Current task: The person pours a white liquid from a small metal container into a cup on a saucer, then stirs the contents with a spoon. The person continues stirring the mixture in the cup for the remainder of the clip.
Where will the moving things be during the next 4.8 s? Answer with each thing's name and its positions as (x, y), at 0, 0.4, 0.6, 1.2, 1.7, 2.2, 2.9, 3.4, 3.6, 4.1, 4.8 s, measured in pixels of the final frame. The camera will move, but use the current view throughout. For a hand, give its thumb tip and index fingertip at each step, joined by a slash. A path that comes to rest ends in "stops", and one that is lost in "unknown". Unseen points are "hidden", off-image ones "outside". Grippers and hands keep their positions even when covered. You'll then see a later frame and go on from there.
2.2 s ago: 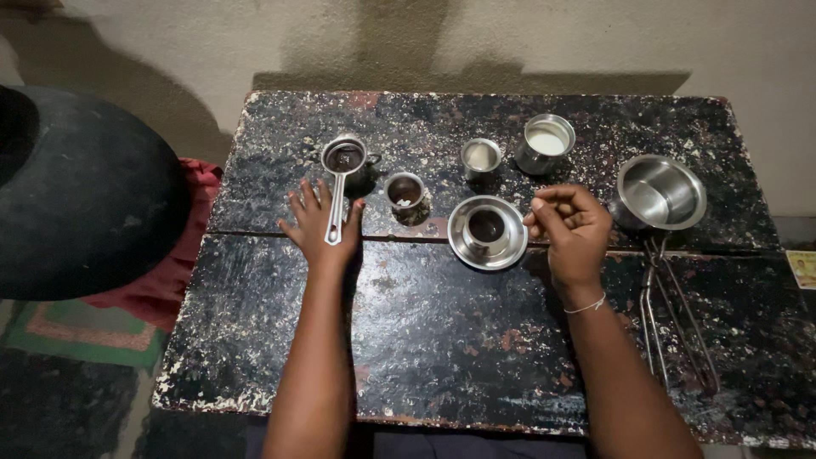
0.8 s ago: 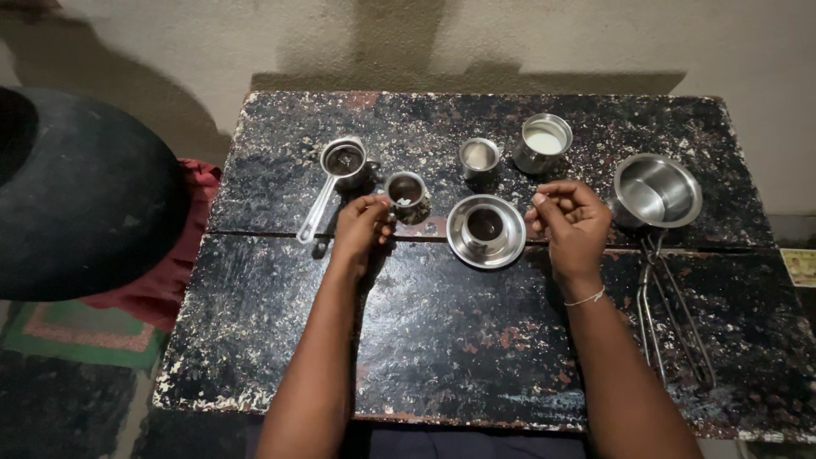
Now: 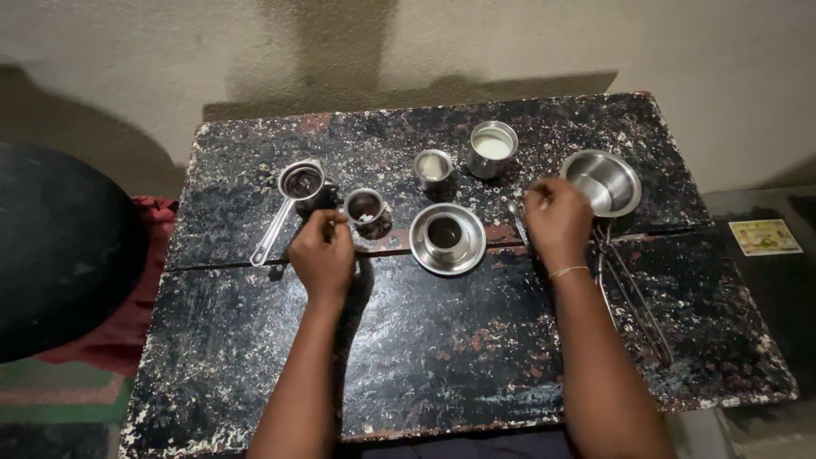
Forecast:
small steel spoon: (518, 222) (510, 214) (509, 215) (503, 214) (506, 213) (507, 215) (514, 210) (518, 207) (520, 206) hidden hidden
left hand: (337, 223)/(341, 220) (431, 252)/(411, 211) (435, 253)/(409, 210) (429, 255)/(418, 211) (427, 251)/(406, 217) (420, 245)/(411, 221) (421, 249)/(416, 240) (421, 249)/(415, 245) (415, 247)/(409, 245) (454, 211)/(451, 188) (485, 172)/(475, 160)
right hand: (531, 194)/(534, 190) (514, 228)/(530, 228) (516, 227)/(530, 227) (512, 221)/(521, 220) (515, 218)/(521, 220) (525, 222)/(528, 225) (497, 230)/(528, 225) (525, 215)/(536, 215) (523, 217)/(535, 218) (524, 210)/(528, 214) (525, 200)/(529, 203)

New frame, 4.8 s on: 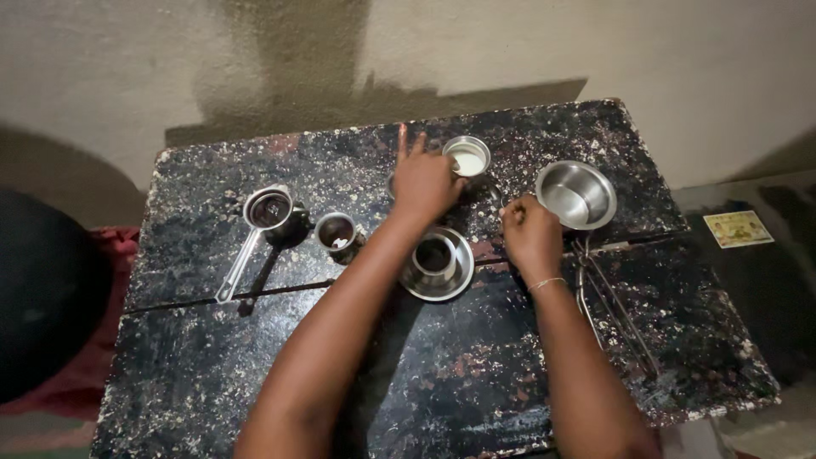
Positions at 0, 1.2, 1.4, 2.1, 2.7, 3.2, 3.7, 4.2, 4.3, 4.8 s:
small steel spoon: hidden (497, 182) (491, 186) (468, 200) (462, 197) (456, 194) (466, 190) (503, 177) (509, 174) (512, 173)
left hand: (463, 183)/(452, 170) (478, 267)/(461, 219) (487, 264)/(465, 210) (476, 252)/(465, 210) (469, 253)/(465, 218) (468, 261)/(465, 244) (472, 261)/(471, 239) (421, 211)/(424, 189) (433, 202)/(434, 179) (469, 181)/(457, 172)
right hand: (505, 210)/(510, 214) (511, 196)/(519, 199) (511, 197)/(518, 202) (481, 204)/(488, 207) (468, 207)/(473, 209) (474, 204)/(481, 206) (478, 199)/(485, 203) (528, 184)/(531, 189) stops

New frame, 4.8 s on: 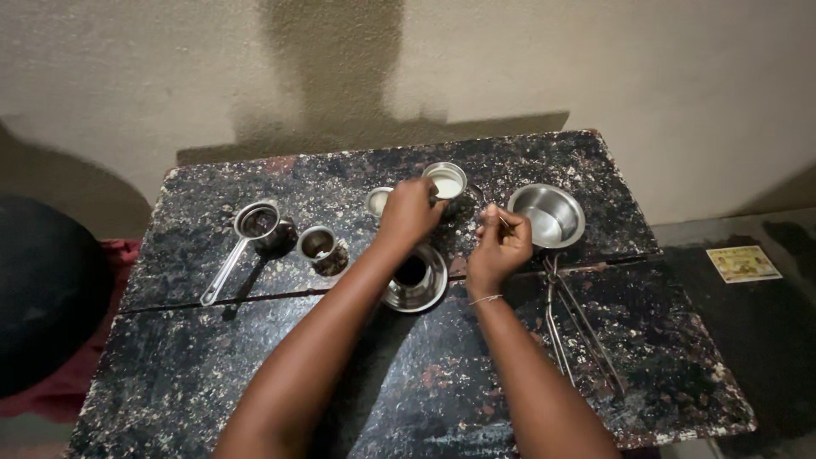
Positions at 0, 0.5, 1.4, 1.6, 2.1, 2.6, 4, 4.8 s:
steel tumbler of milk: (445, 187) (443, 180) (329, 302) (331, 300) (331, 299) (340, 288) (361, 241) (364, 244)
small steel spoon: (481, 198) hidden hidden hidden hidden hidden (399, 242) (402, 249)
left hand: (444, 206)/(433, 197) (448, 194)/(436, 186) (341, 322)/(322, 317) (341, 319)/(326, 315) (358, 330)/(300, 272) (360, 311)/(322, 265) (364, 261)/(341, 217) (360, 265)/(348, 218)
right hand: (493, 207)/(495, 213) (495, 206)/(497, 213) (444, 219)/(448, 221) (433, 227)/(438, 231) (423, 231)/(429, 236) (420, 228)/(427, 225) (410, 232)/(411, 232) (414, 235)/(417, 240)

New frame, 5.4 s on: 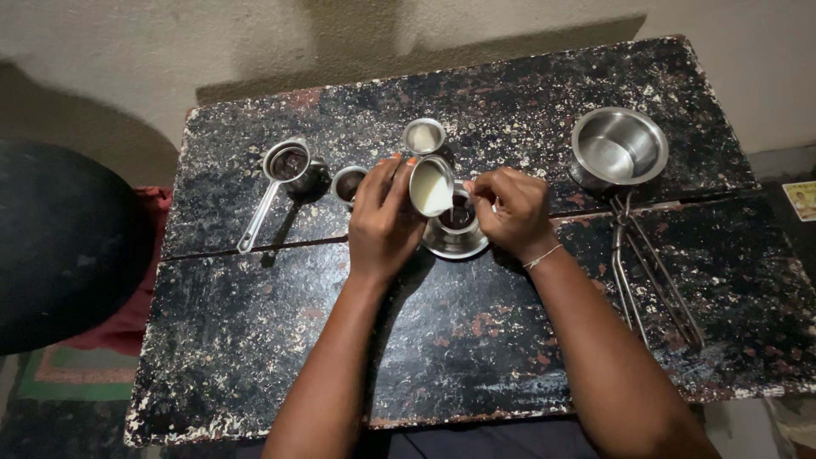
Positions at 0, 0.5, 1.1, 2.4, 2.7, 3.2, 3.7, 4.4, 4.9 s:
left hand: (424, 214)/(411, 161) (421, 210)/(411, 159) (423, 214)/(411, 160) (421, 211)/(411, 159) (424, 212)/(411, 159) (416, 208)/(404, 159) (419, 209)/(406, 159) (418, 208)/(402, 157) (423, 201)/(395, 157)
right hand: (477, 184)/(481, 192) (468, 196)/(473, 194) (472, 197)/(472, 195) (482, 195)/(483, 192) (481, 197)/(480, 198) (479, 196)/(476, 199) (480, 198)/(481, 201) (472, 204)/(475, 204) (478, 200)/(477, 201)

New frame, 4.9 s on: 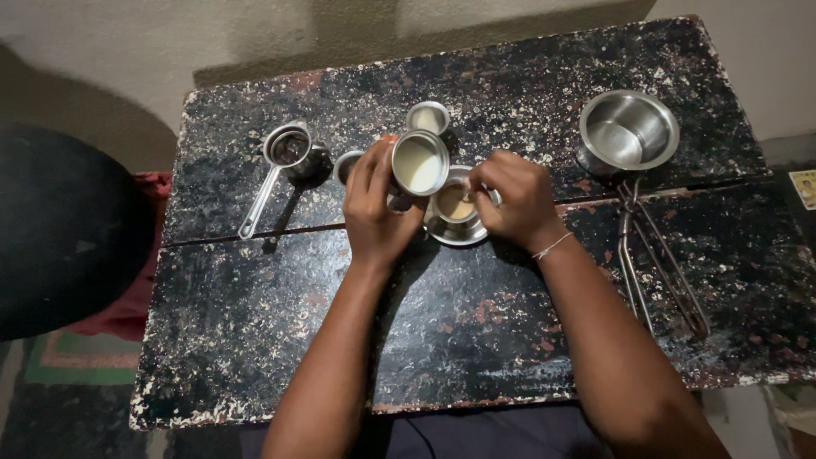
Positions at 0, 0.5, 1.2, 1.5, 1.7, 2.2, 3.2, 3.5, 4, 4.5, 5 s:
steel tumbler of milk: (417, 167) (409, 163) (438, 172) (455, 176) (479, 166) (547, 120) (524, 111) (523, 110) (516, 108) stops
small steel spoon: (468, 195) (469, 188) hidden hidden hidden (485, 186) (485, 186) (485, 186) (485, 184) (481, 189) (484, 196)
left hand: (424, 187)/(396, 140) (422, 183)/(380, 138) (446, 205)/(410, 151) (455, 215)/(422, 152) (480, 223)/(433, 149) (448, 186)/(430, 149) (467, 220)/(440, 147) (465, 223)/(443, 148) (461, 224)/(441, 147) (462, 222)/(443, 152) (463, 221)/(456, 170)
right hand: (481, 185)/(480, 187) (473, 177)/(471, 161) (442, 219)/(492, 116) (450, 220)/(500, 112) (468, 201)/(541, 99) (520, 144)/(604, 74) (507, 143)/(568, 86) (510, 145)/(568, 83) (482, 175)/(493, 169) (480, 181)/(483, 173) (477, 189)/(481, 183)

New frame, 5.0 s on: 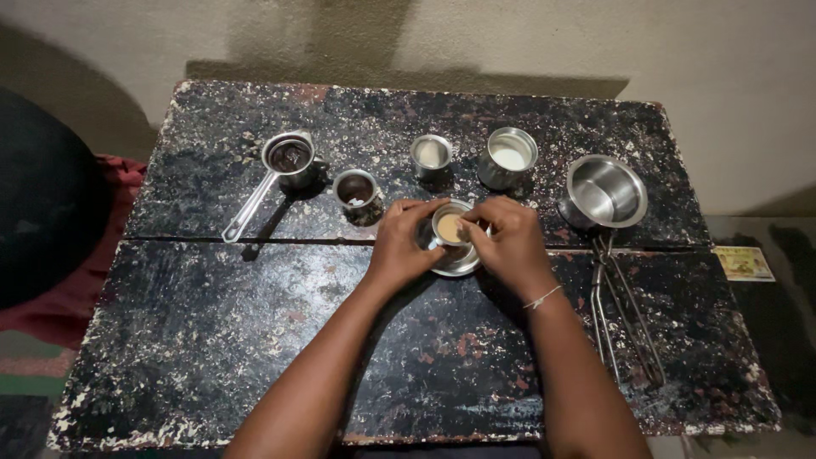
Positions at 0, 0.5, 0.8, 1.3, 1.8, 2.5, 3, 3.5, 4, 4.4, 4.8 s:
small steel spoon: (463, 229) (464, 230) (452, 227) (454, 229) (471, 214) (459, 233) (462, 227) (454, 227) (452, 227) (458, 229) (461, 228)
right hand: (464, 223)/(468, 218) (467, 223)/(473, 221) (455, 225)/(463, 220) (460, 227)/(463, 222) (477, 207)/(484, 208) (467, 225)/(476, 221) (461, 220)/(469, 215) (458, 224)/(462, 218) (455, 225)/(462, 219) (462, 225)/(471, 224) (464, 225)/(472, 222)

